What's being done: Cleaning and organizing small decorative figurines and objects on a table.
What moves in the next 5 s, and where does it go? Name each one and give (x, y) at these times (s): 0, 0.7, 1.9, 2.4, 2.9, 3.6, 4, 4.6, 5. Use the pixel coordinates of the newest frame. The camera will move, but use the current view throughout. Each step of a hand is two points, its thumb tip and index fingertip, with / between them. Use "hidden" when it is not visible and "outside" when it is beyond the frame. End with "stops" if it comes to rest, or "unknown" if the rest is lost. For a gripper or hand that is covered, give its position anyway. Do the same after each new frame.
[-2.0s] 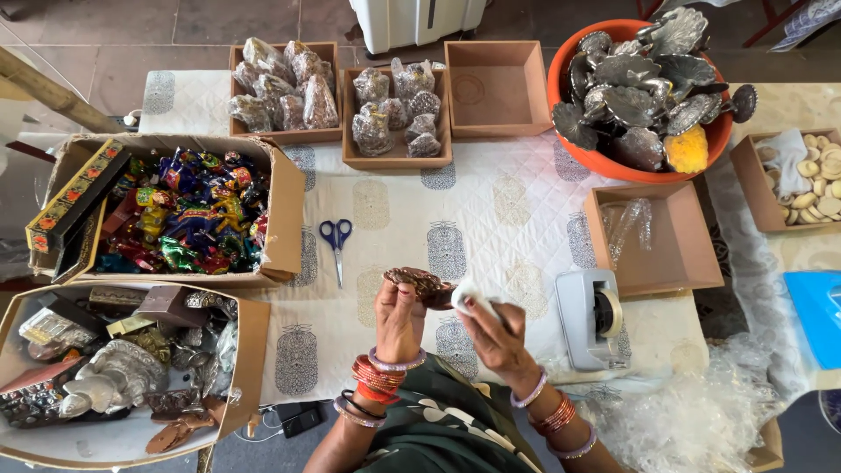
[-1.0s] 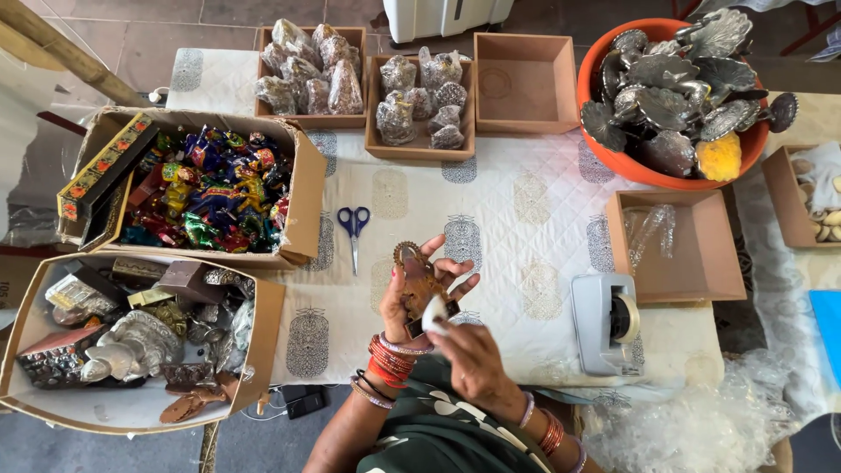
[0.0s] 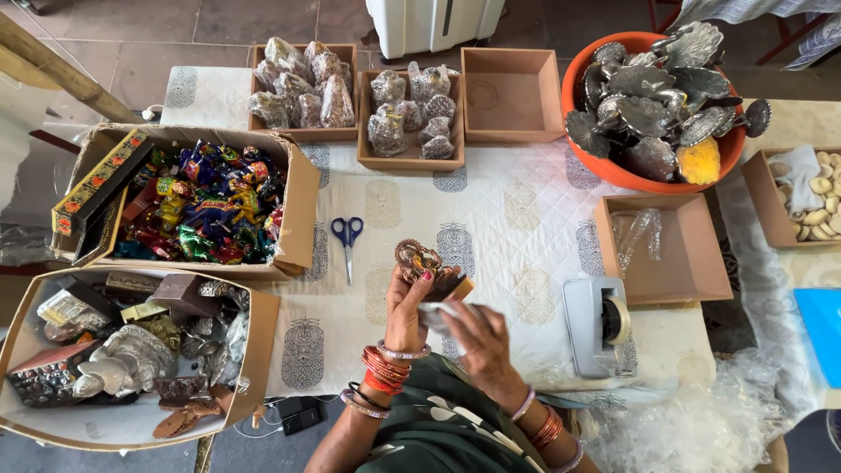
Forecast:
copper Ganesha figurine: (431, 271) (441, 281) (437, 289) (456, 278) (465, 293) (461, 297) (459, 305) stops
white cleaning cloth: (436, 315) (449, 309) (437, 322) (470, 274) (479, 266) (464, 268) (476, 274) (465, 305) (481, 290)
left hand: (426, 277)/(423, 260) (412, 273)/(440, 275) (377, 273)/(427, 276) (424, 270)/(453, 279) (437, 284)/(470, 282) (433, 286)/(462, 281) (427, 292)/(464, 277) stops
right hand: (457, 331)/(446, 310) (472, 321)/(450, 302) (449, 339)/(428, 317) (488, 304)/(484, 271) (503, 279)/(477, 262) (483, 287)/(466, 272) (499, 289)/(486, 276) (494, 311)/(480, 301) (509, 298)/(495, 287)

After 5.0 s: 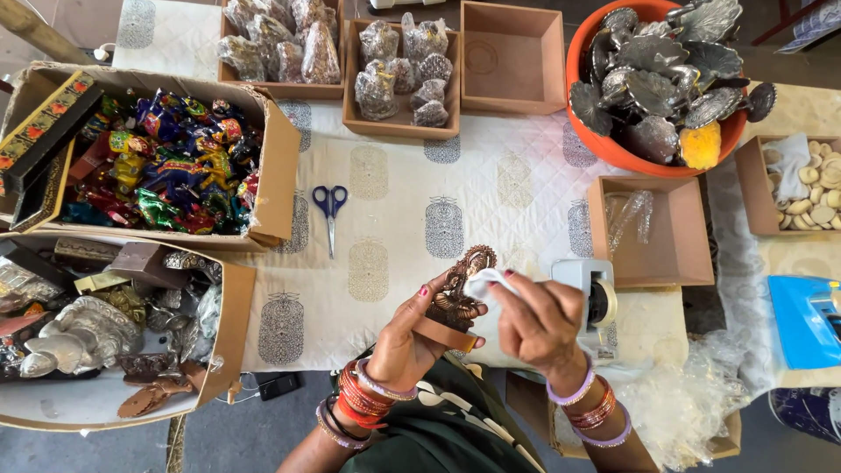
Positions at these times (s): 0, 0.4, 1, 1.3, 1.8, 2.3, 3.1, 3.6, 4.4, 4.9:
copper Ganesha figurine: (457, 298) (461, 296) (467, 304) (470, 306) (473, 312) (476, 296) (471, 307) (469, 315) (470, 310) (469, 307)
white cleaning cloth: (484, 284) (469, 301) (494, 285) (471, 318) (490, 296) (474, 311) (488, 292) (492, 287) (494, 279) (469, 291)
left hand: (422, 287)/(464, 269) (429, 290)/(465, 272) (433, 300)/(471, 279) (435, 303)/(471, 284) (445, 309)/(476, 288) (444, 303)/(473, 280) (443, 306)/(474, 282) (447, 309)/(478, 287) (449, 311)/(476, 283) (442, 310)/(470, 285)
right hand: (513, 294)/(500, 282) (483, 294)/(483, 280) (498, 294)/(495, 284) (477, 318)/(475, 305) (487, 299)/(494, 286) (473, 323)/(470, 318) (484, 311)/(484, 302) (485, 298)/(490, 291) (485, 291)/(496, 280) (470, 304)/(477, 294)

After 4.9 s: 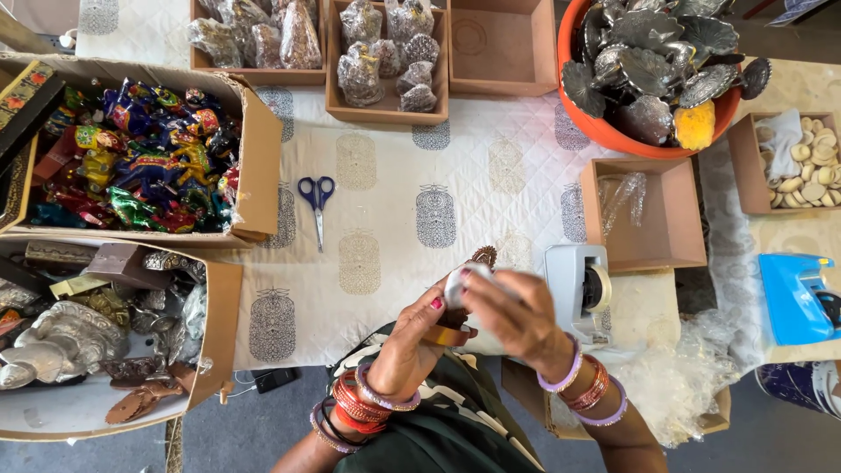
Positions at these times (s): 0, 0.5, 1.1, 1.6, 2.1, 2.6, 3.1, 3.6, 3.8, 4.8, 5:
copper Ganesha figurine: (461, 298) (462, 288) (454, 300) (446, 294) (451, 301) (444, 290) (443, 278) (438, 273) (433, 268) (414, 242) (417, 236)
white cleaning cloth: (461, 282) (456, 291) (472, 276) (479, 280) (480, 280) (465, 292) (460, 284) (463, 263) (451, 284) (427, 257) (434, 224)
left hand: (434, 302)/(462, 276) (431, 304)/(460, 274) (424, 299)/(457, 272) (414, 291)/(452, 268) (418, 293)/(459, 272) (410, 285)/(445, 264) (409, 273)/(445, 253) (405, 266)/(440, 249) (399, 266)/(432, 250) (377, 242)/(411, 223) (379, 236)/(410, 217)
right hand: (462, 295)/(469, 286) (457, 305)/(462, 298) (468, 286)/(477, 278) (488, 280)/(493, 276) (476, 282)/(488, 279) (476, 293)/(473, 287) (469, 290)/(461, 283) (467, 278)/(462, 272) (459, 292)/(451, 284) (437, 257)/(433, 255) (459, 224)/(445, 215)

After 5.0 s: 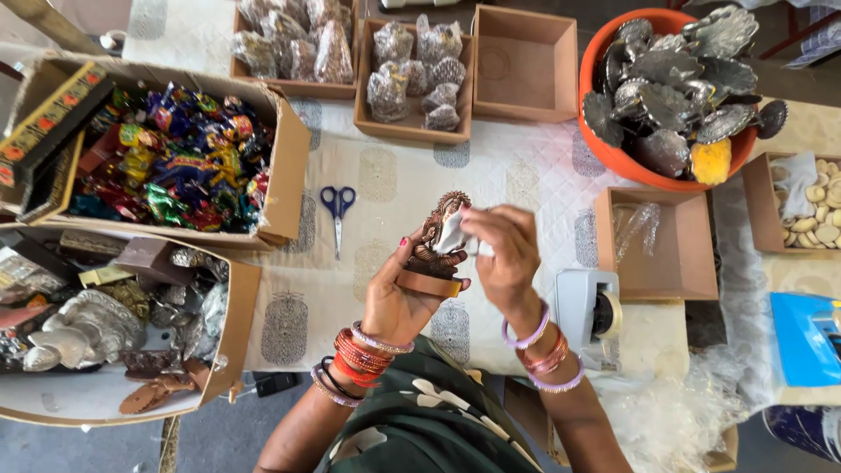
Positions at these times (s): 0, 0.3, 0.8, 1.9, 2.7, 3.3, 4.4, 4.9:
white cleaning cloth: (456, 235) (459, 241) (499, 253) (461, 262) (474, 269) (448, 274) (459, 267) (441, 279)
left hand: (401, 243)/(432, 226) (407, 240)/(439, 227) (410, 243)/(444, 230) (417, 252)/(444, 227) (418, 259)/(444, 222) (401, 249)/(442, 222) stops
right hand: (480, 236)/(467, 227) (477, 237)/(468, 232) (522, 248)/(509, 243) (478, 273)/(463, 251) (466, 260)/(472, 245) (451, 265)/(450, 253) (461, 264)/(458, 251) (450, 276)/(442, 261)

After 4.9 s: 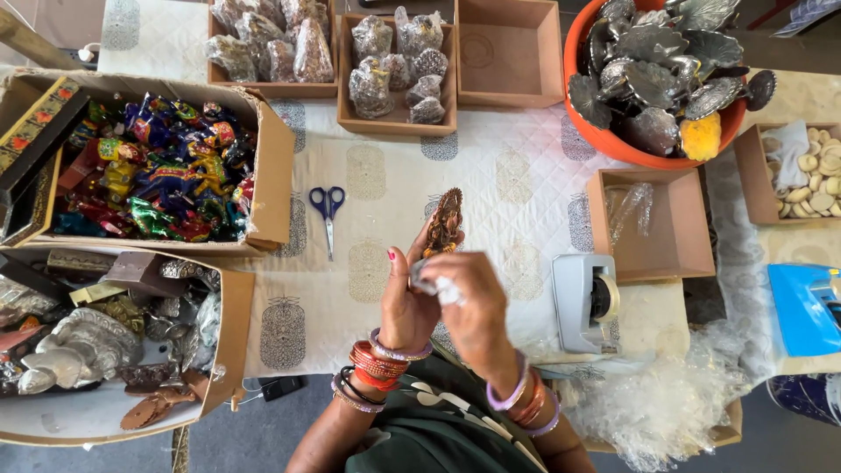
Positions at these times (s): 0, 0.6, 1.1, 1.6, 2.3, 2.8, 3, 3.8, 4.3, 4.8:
copper Ganesha figurine: (440, 236) (439, 243) (437, 244) (441, 245) (447, 247) (452, 252) (455, 257) (438, 245) (441, 242) (448, 237)
white cleaning cloth: (435, 282) (467, 268) (462, 271) (456, 277) (455, 280) (461, 264) (468, 262) (451, 279) (463, 266) (453, 282)
left hand: (388, 251)/(438, 222) (386, 251)/(440, 220) (381, 248)/(437, 224) (385, 246)/(446, 229) (390, 245)/(453, 228) (397, 246)/(455, 233) (399, 251)/(456, 238) (393, 246)/(442, 224) (407, 244)/(444, 222) (414, 238)/(454, 223)
right hand: (444, 279)/(435, 265) (465, 266)/(462, 249) (468, 266)/(462, 250) (452, 271)/(448, 265) (465, 272)/(455, 266) (467, 261)/(460, 253) (477, 258)/(468, 249) (458, 283)/(442, 264) (466, 273)/(462, 252) (454, 280)/(444, 265)

